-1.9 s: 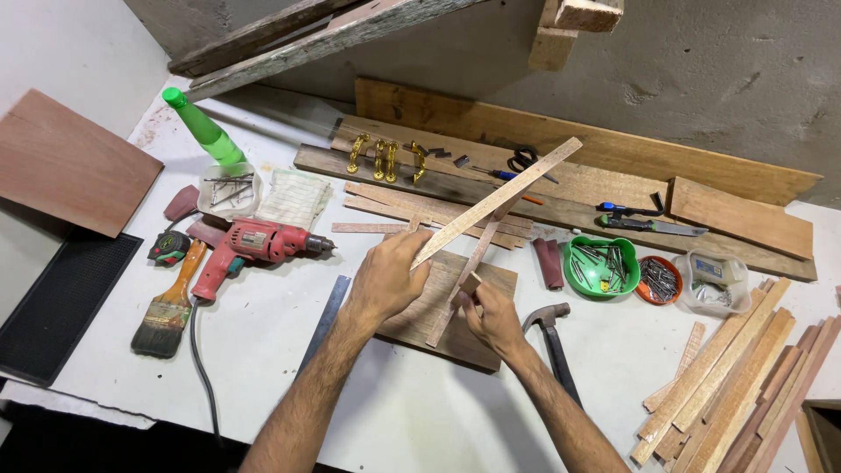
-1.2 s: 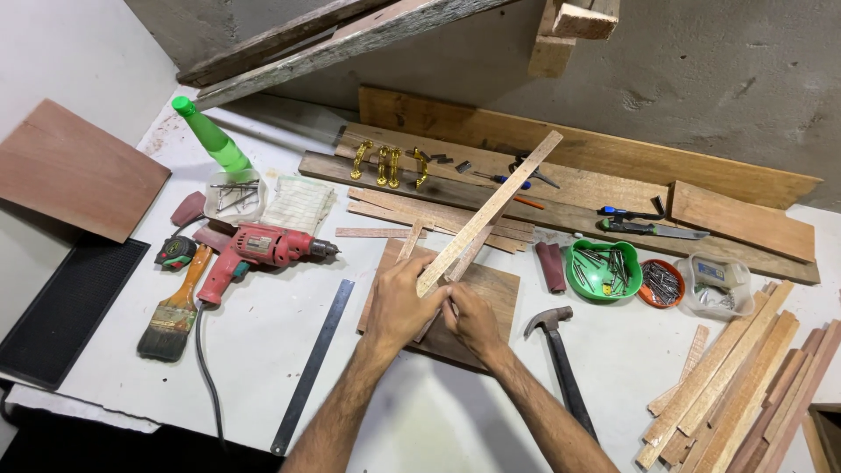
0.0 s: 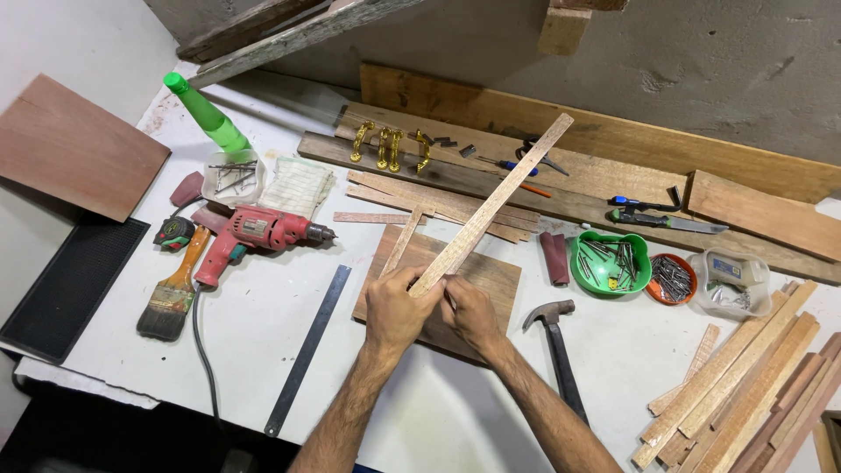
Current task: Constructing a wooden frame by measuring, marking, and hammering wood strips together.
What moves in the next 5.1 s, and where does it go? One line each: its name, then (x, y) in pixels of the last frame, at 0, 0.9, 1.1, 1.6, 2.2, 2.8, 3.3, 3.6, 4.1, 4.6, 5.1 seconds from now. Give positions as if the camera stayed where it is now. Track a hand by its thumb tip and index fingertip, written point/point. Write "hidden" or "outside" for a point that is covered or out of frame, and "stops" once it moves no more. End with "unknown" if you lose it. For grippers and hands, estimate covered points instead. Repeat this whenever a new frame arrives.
H-shaped wooden strip frame: (491, 206) (487, 208) (472, 203) (440, 208) (453, 204) (441, 194) stops
short wooden crosspiece strip: (443, 288) (440, 269) (440, 265) (458, 285) (480, 276) stops
claw hammer with black handle: (560, 352) (560, 352) (560, 352) (560, 352) (560, 352) (560, 352) (560, 352) (560, 352) (560, 352) (569, 368) (549, 334)
small metal nail: hidden hidden hidden hidden hidden hidden hidden hidden (666, 275) (550, 279) hidden
left hand: (441, 282)/(429, 266) (441, 284)/(424, 270) (424, 268)/(404, 250) (357, 252)/(351, 242) (387, 265)/(378, 242) (609, 293)/(612, 286) (645, 279)/(645, 273) (646, 278)/(647, 271) (659, 280)/(670, 268) (555, 284)/(556, 278) (416, 256)/(419, 252)
right hand: (443, 295)/(444, 290) (440, 302)/(443, 288) (446, 291)/(450, 289) (459, 294)/(469, 301) (496, 292)/(499, 301) (686, 290)/(684, 285) (674, 277)/(669, 268) (674, 281)/(669, 268) (662, 282)/(673, 272) (548, 340)/(569, 331) (525, 290)/(530, 297)

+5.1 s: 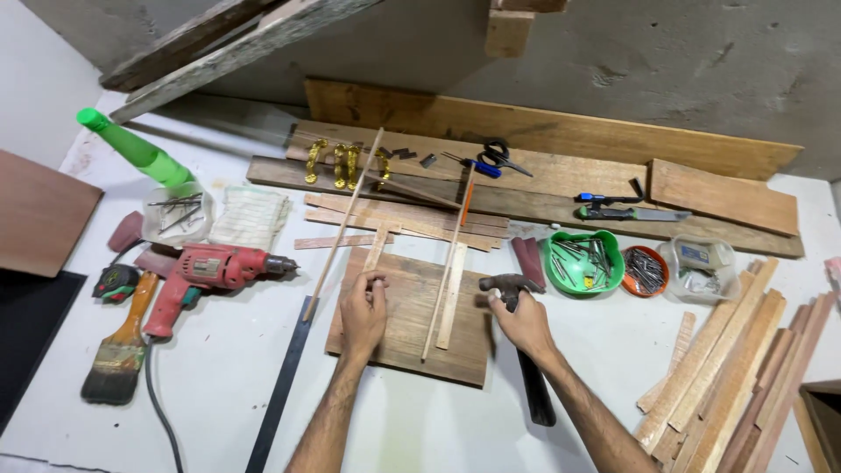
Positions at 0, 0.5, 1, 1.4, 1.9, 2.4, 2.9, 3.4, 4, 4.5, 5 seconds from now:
H-shaped wooden strip frame: (401, 221) (402, 219) (404, 207) (426, 203) (436, 203) (434, 198) (441, 202) (447, 214) (445, 219) (448, 215) (451, 213)
short wooden crosspiece strip: (451, 296) (451, 296) (473, 288) (467, 293) (468, 330) (421, 285) (408, 305) (411, 304) (412, 311) stops
claw hammer with black handle: (526, 344) (467, 302) (490, 299) (461, 310) (464, 337) (469, 298) (449, 308) (462, 309) stops
left hand: (380, 281)/(382, 277) (320, 287)/(321, 283) (313, 263)/(314, 258) (349, 264)/(349, 256) (367, 278)/(367, 269) (375, 284)/(378, 276) (381, 296)/(384, 287) (387, 297)/(394, 294) (397, 297)/(400, 286) stops
right hand: (497, 302)/(503, 308) (450, 263)/(459, 270) (474, 255)/(480, 251) (464, 256)/(464, 249) (456, 285)/(458, 279) (438, 283)/(444, 263) (416, 301)/(416, 285) (433, 301)/(431, 286) (424, 308)/(424, 293) stops

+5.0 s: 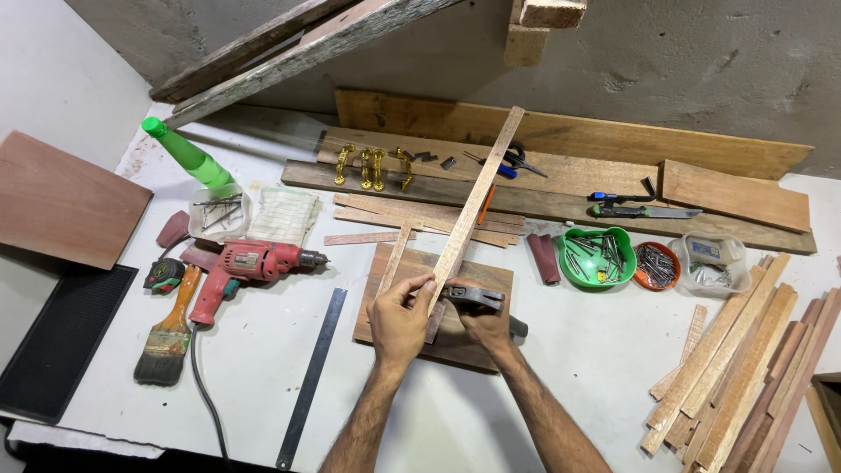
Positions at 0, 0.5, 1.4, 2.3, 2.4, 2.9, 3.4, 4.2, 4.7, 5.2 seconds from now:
H-shaped wooden strip frame: (474, 210) (472, 209) (472, 212) (468, 219) (468, 218) (469, 218) (472, 221) (474, 221) (473, 222) (471, 227)
claw hammer with black handle: (485, 304) (487, 302) (484, 308) (485, 310) (485, 309) (488, 309) (493, 310) (495, 319) stops
left hand: (433, 284)/(432, 275) (431, 283)/(430, 273) (431, 285)/(431, 275) (432, 274)/(433, 269) (431, 275)/(431, 271) (437, 275)/(433, 269) (446, 276)/(441, 269) (446, 275)/(443, 275) (454, 283)/(451, 279) (453, 281)/(454, 273)
right hand: (448, 298)/(447, 284) (459, 299)/(456, 284) (446, 288)/(449, 262) (448, 279)/(448, 273) (448, 278)/(448, 272) (449, 276)/(449, 275) (455, 277)/(456, 270) (453, 280)/(457, 275) (458, 282)/(462, 277) (461, 271)/(467, 271)

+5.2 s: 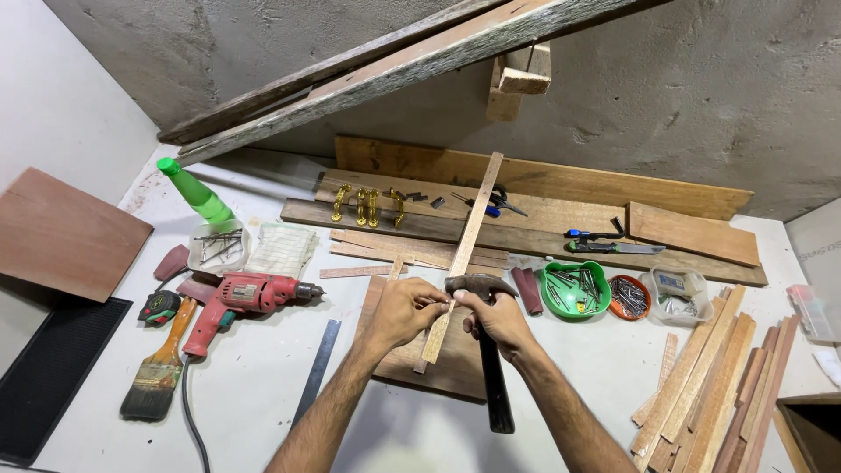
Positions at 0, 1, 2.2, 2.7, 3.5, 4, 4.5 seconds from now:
short wooden crosspiece strip: hidden hidden hidden hidden (422, 309) (408, 302) (405, 308)
claw hammer with black handle: (489, 344) (509, 318) (504, 333) (500, 323) (506, 345) (455, 330) (456, 351)
left hand: (447, 306)/(448, 299) (440, 303)/(445, 294) (445, 308)/(447, 301) (445, 308)/(447, 301) (428, 304)/(419, 296) (408, 295)/(404, 285) (406, 299)/(397, 273)
right hand: (455, 297)/(459, 298) (480, 307)/(479, 301) (482, 310)/(475, 302) (482, 306)/(477, 298) (477, 326)/(480, 306) (455, 328)/(463, 304) (401, 309)/(403, 300)

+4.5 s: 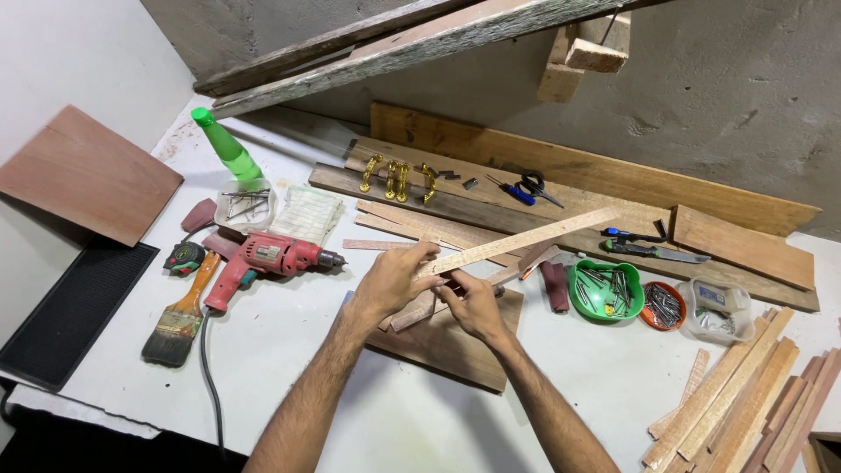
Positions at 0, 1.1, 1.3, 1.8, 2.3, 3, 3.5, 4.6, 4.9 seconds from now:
right hand: (433, 290)/(435, 281) (435, 287)/(432, 286) (434, 287)/(432, 286) (437, 290)/(433, 289) (452, 274)/(453, 265) (447, 277)/(437, 265) (451, 279)/(448, 267) (440, 285)/(438, 280) (442, 283)/(437, 281)

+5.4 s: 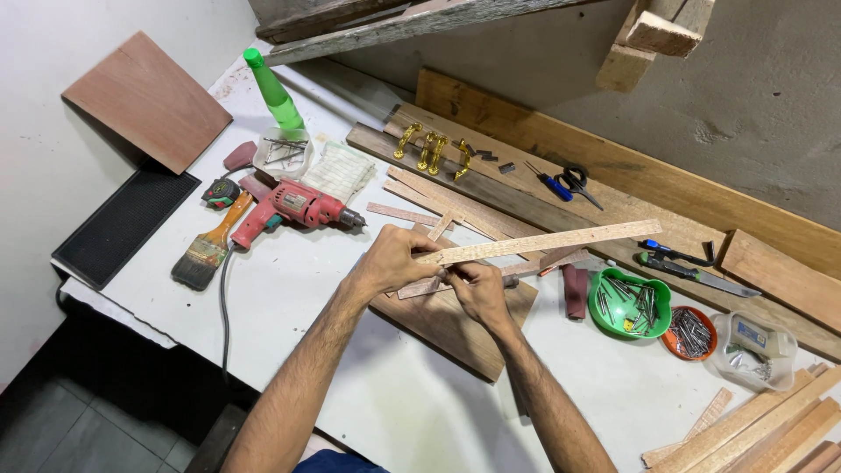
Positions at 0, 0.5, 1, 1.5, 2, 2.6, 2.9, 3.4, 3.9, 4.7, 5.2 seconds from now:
claw hammer with black handle: (513, 342) (513, 342) (513, 342) (513, 342) (513, 342) (509, 345) (531, 367) (480, 332) stops
left hand: (437, 267)/(441, 248) (436, 271)/(441, 251) (437, 271)/(441, 255) (438, 271)/(445, 253) (438, 271)/(441, 252) (435, 272)/(438, 254) (433, 272)/(438, 254) (435, 276)/(443, 256) (436, 274)/(441, 259) (440, 279)/(448, 266) (441, 278)/(448, 266)
right hand: (444, 271)/(442, 266) (444, 273)/(441, 268) (460, 279)/(465, 277) (449, 265)/(445, 259) (463, 257)/(458, 246) (487, 322)/(509, 310) (511, 332)/(517, 328) (474, 306)/(476, 279) (478, 304)/(482, 276) (476, 307)/(479, 286) (480, 310)/(484, 286)

